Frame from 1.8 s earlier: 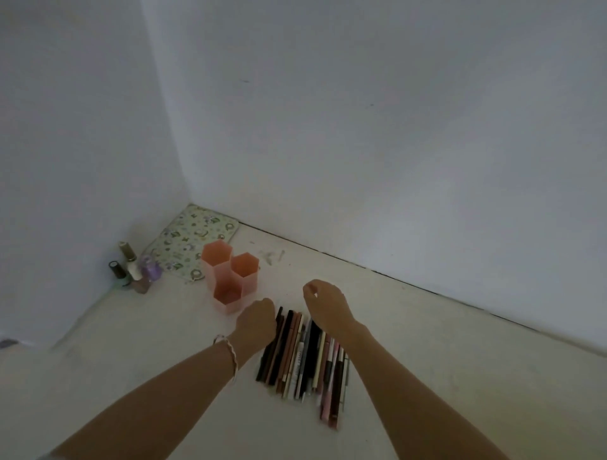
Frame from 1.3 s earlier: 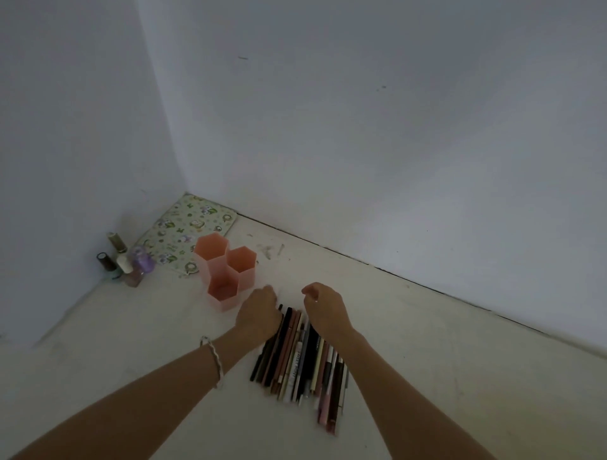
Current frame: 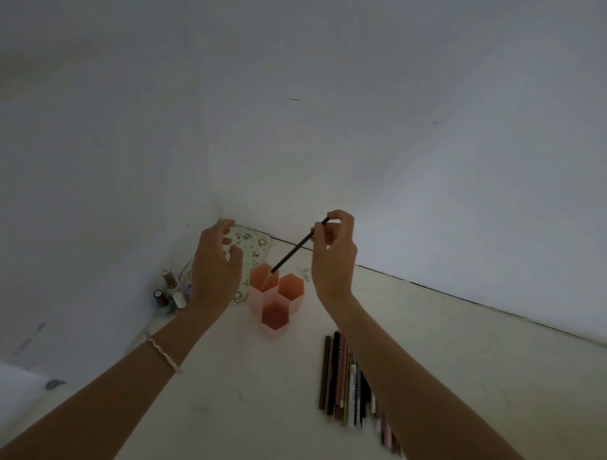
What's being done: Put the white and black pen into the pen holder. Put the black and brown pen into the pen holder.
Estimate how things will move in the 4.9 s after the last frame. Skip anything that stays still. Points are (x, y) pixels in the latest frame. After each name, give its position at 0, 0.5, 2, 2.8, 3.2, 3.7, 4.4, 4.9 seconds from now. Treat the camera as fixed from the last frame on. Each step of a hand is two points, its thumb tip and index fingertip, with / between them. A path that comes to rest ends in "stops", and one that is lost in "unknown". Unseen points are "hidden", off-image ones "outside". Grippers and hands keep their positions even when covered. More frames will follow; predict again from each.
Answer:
thin black pencil: (300, 245) (265, 290) (265, 290) hidden hidden hidden hidden hidden
dark brown-black pen: (324, 372) (324, 372) (249, 245) (262, 276) (262, 276) (262, 276) hidden hidden
light brown pen: hidden (342, 373) (341, 273) (270, 277) (270, 277) (270, 277) hidden hidden
black pen: (333, 373) (333, 373) (333, 373) (333, 373) (333, 373) (329, 335) (305, 275) (263, 274)
rose brown pen: (340, 371) (340, 371) (340, 371) (340, 371) (340, 371) (340, 371) (326, 362) (327, 262)
left hand: (231, 246)/(232, 222) (321, 302)/(333, 294) (245, 237)/(240, 213) (326, 317)/(331, 313) (327, 345)/(319, 339) (333, 315)/(325, 299) (300, 256)/(295, 227) (253, 258)/(252, 242)
right hand: (321, 224)/(326, 217) (350, 279)/(342, 269) (352, 258)/(350, 260) (357, 279)/(357, 258) (383, 311)/(380, 294) (364, 311)/(358, 305) (326, 321)/(333, 337) (346, 237)/(351, 231)

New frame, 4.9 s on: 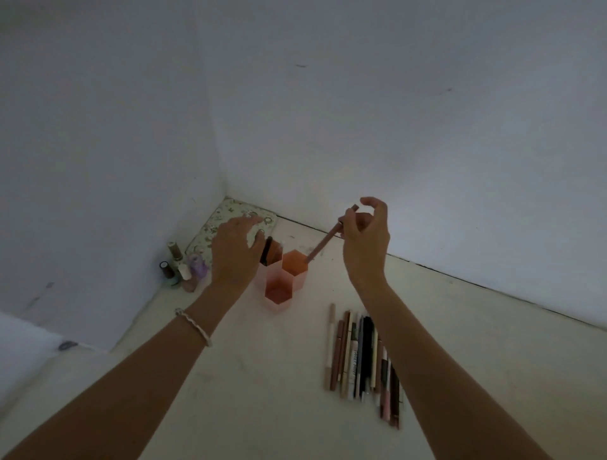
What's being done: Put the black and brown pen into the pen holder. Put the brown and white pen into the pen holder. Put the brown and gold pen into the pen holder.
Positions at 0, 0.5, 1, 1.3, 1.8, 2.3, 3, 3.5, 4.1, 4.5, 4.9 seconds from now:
beige pen: (330, 346) (330, 346) (333, 312) (334, 294) (322, 274) (262, 232) (273, 243) (273, 243) (273, 243) hidden hidden
white pen with printed label: (353, 361) (353, 361) (353, 361) (353, 361) (350, 342) (338, 244) hidden hidden hidden hidden hidden
reddish brown pen: (337, 355) (337, 355) (337, 355) (337, 355) (337, 355) (337, 355) (337, 355) (331, 302) (333, 286) (271, 216) (262, 229)
gold pen: (345, 351) (345, 351) (345, 351) (345, 351) (345, 351) (345, 351) (345, 351) (345, 351) (332, 345) (356, 279) (333, 230)
left hand: (257, 232)/(257, 216) (283, 246)/(291, 243) (336, 316)/(326, 305) (339, 284)/(336, 243) (326, 265)/(318, 222) (258, 230)/(255, 212) (318, 284)/(323, 279) (327, 303)/(327, 276) (328, 272)/(329, 243) (263, 209)/(251, 181) (258, 232)/(257, 217)
right hand: (351, 211)/(356, 205) (314, 239)/(313, 229) (390, 280)/(385, 271) (360, 326)/(369, 333) (353, 303)/(362, 319) (351, 233)/(359, 223) (348, 241)/(348, 225) (358, 294)/(355, 291) (327, 309)/(335, 316) (367, 248)/(368, 254) (353, 213)/(359, 202)

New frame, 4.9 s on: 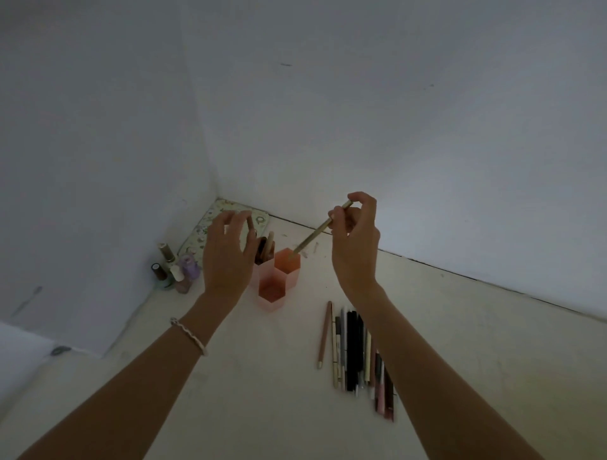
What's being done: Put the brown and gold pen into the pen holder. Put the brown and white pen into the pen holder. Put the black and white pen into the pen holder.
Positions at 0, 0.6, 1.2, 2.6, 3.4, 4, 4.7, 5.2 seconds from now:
gold pen: (322, 227) (287, 224) (267, 241) hidden hidden hidden hidden hidden
brown pencil with silver tip: (324, 335) (324, 335) (325, 339) (261, 252) hidden hidden hidden hidden
cream white pen with gold bands: (334, 351) (334, 351) (334, 351) (313, 215) (267, 242) (267, 242) hidden hidden
white pen with black cap: (339, 349) (339, 349) (339, 349) (339, 349) (339, 349) (337, 350) (321, 292) (247, 235)
white pen: hidden hidden (340, 346) (340, 346) (340, 346) (340, 346) (334, 346) (341, 232)
left hand: (248, 232)/(247, 216) (215, 205)/(215, 178) (333, 308)/(335, 297) (230, 230)/(226, 213) (322, 324)/(316, 303) (325, 323)/(321, 299) (314, 265)/(313, 237) (248, 228)/(250, 215)
right hand: (341, 209)/(347, 198) (302, 206)/(308, 196) (371, 253)/(363, 243) (341, 196)/(345, 185) (375, 267)/(364, 254) (372, 284)/(360, 275) (330, 312)/(335, 323) (350, 217)/(364, 203)

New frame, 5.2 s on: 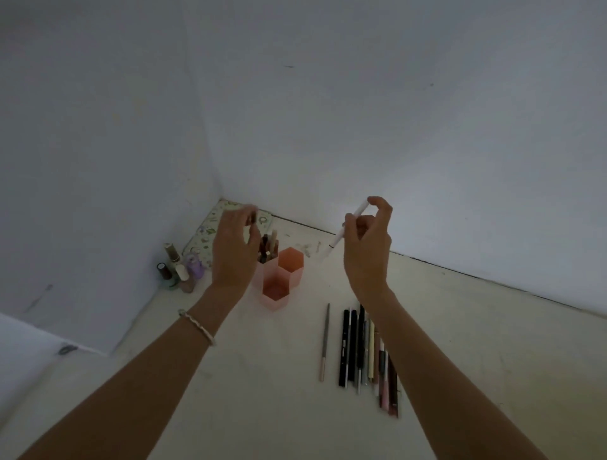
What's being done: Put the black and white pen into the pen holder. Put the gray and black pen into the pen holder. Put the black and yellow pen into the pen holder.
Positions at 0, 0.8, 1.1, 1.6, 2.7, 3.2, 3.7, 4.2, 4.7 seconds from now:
thin gray pen with pink end: (324, 342) (324, 342) (324, 342) (341, 284) hidden hidden hidden hidden hidden
long black pen: (360, 336) (360, 336) (360, 336) (364, 331) (271, 239) (262, 240) (262, 240) (262, 240) hidden
black pen with white lettering: (344, 348) (344, 348) (344, 348) (344, 348) (344, 348) (344, 348) (351, 298) (352, 269) (253, 219)
pale yellow pen: (371, 348) (371, 348) (371, 348) (371, 348) (371, 348) (371, 348) (371, 348) (365, 322) (353, 235)
left hand: (252, 227)/(254, 214) (303, 267)/(308, 264) (334, 326)/(324, 307) (346, 273)/(344, 234) (247, 221)/(253, 203) (342, 326)/(340, 315) (347, 285)/(343, 249) (347, 260)/(347, 225) (253, 217)/(246, 193)
right hand: (352, 215)/(366, 201) (340, 245)/(334, 227) (393, 271)/(384, 257) (363, 296)/(370, 309) (284, 238)/(278, 222) (417, 264)/(405, 251) (372, 321)/(378, 331) (362, 305)/(368, 318) (360, 227)/(374, 206)

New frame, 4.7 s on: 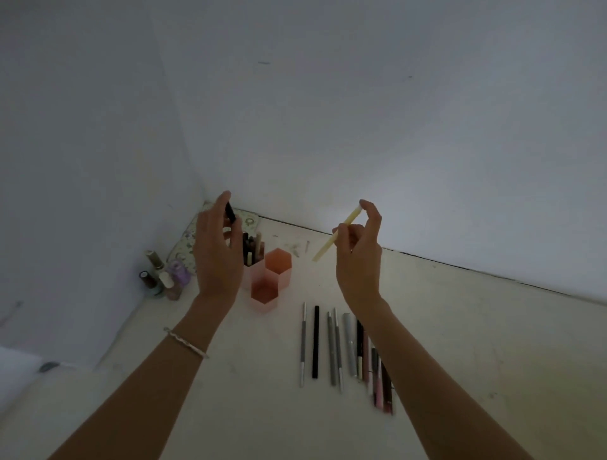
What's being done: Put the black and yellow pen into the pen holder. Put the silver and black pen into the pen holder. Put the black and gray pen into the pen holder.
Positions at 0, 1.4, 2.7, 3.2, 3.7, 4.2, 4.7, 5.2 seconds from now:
pale yellow pen: (338, 233) (251, 257) hidden hidden hidden hidden hidden hidden
thin silver pen tool: (303, 343) (316, 273) (226, 206) hidden hidden hidden hidden hidden
silver and dark gray pen tool: (338, 349) (335, 346) (318, 229) (272, 239) hidden hidden hidden hidden
slim black pen: (316, 341) (316, 341) (316, 341) (316, 341) (316, 341) (333, 298) (287, 224) (280, 250)
slim gray pen: (331, 349) (331, 349) (331, 349) (331, 349) (331, 349) (331, 349) (341, 293) (299, 243)
left hand: (236, 220)/(228, 195) (322, 262)/(316, 215) (227, 199)/(213, 169) (206, 216)/(209, 196) (329, 306)/(331, 293) (338, 288)/(328, 247) (288, 212)/(287, 188) (262, 206)/(268, 184)
right hand: (345, 225)/(359, 203) (336, 300)/(341, 303) (347, 189)/(347, 180) (279, 218)/(277, 214) (375, 251)/(366, 235) (359, 300)/(356, 298) (348, 259)/(347, 265) (312, 231)/(310, 231)

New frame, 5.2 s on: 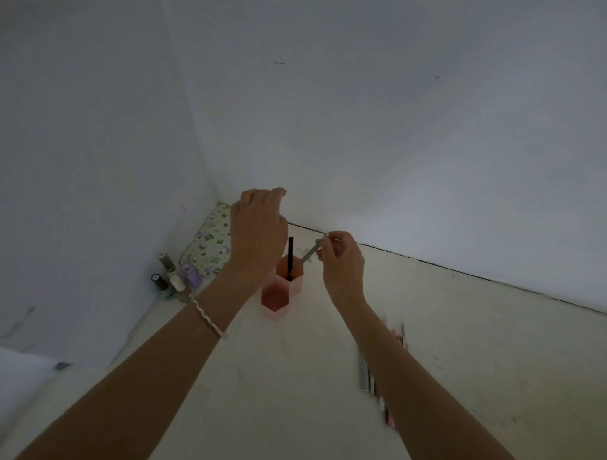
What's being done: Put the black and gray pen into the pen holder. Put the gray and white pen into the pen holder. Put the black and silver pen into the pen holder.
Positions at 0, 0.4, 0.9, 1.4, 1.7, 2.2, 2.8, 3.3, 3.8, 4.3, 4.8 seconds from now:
slim gray pen: (311, 251) (295, 258) (295, 258) hidden hidden hidden hidden hidden hidden hidden hidden
light gray pen: (363, 365) (363, 365) (361, 327) (298, 229) (295, 238) (291, 251) (287, 264) (287, 264) hidden hidden hidden
white pen with gray cap: (388, 357) (388, 357) (388, 357) (384, 287) (350, 250) (322, 256) (294, 261) (294, 261) hidden hidden hidden
black pen with cream end: (371, 357) (371, 357) (371, 357) (371, 357) (371, 357) (371, 357) (361, 316) (351, 274) (288, 266) stops
silver metal pen tool: hidden (408, 360) (408, 360) (408, 360) (408, 360) (408, 360) (408, 360) (413, 367) (341, 246) hidden hidden
left hand: (274, 212)/(281, 189) (351, 313)/(351, 299) (365, 316)/(359, 293) (298, 222)/(298, 201) (288, 236)/(292, 231) (311, 236)/(317, 223) (376, 330)/(360, 312) (352, 257)/(353, 232) (284, 237)/(287, 225) (330, 271)/(337, 264) (383, 342)/(368, 334)
right hand: (325, 239)/(323, 239) (387, 263)/(381, 248) (399, 314)/(402, 324) (400, 257)/(396, 272) (379, 229)/(372, 233) (340, 250)/(345, 234) (439, 323)/(433, 314) (404, 311)/(411, 322) (376, 223)/(371, 224) (366, 259)/(363, 241) (446, 326)/(436, 316)

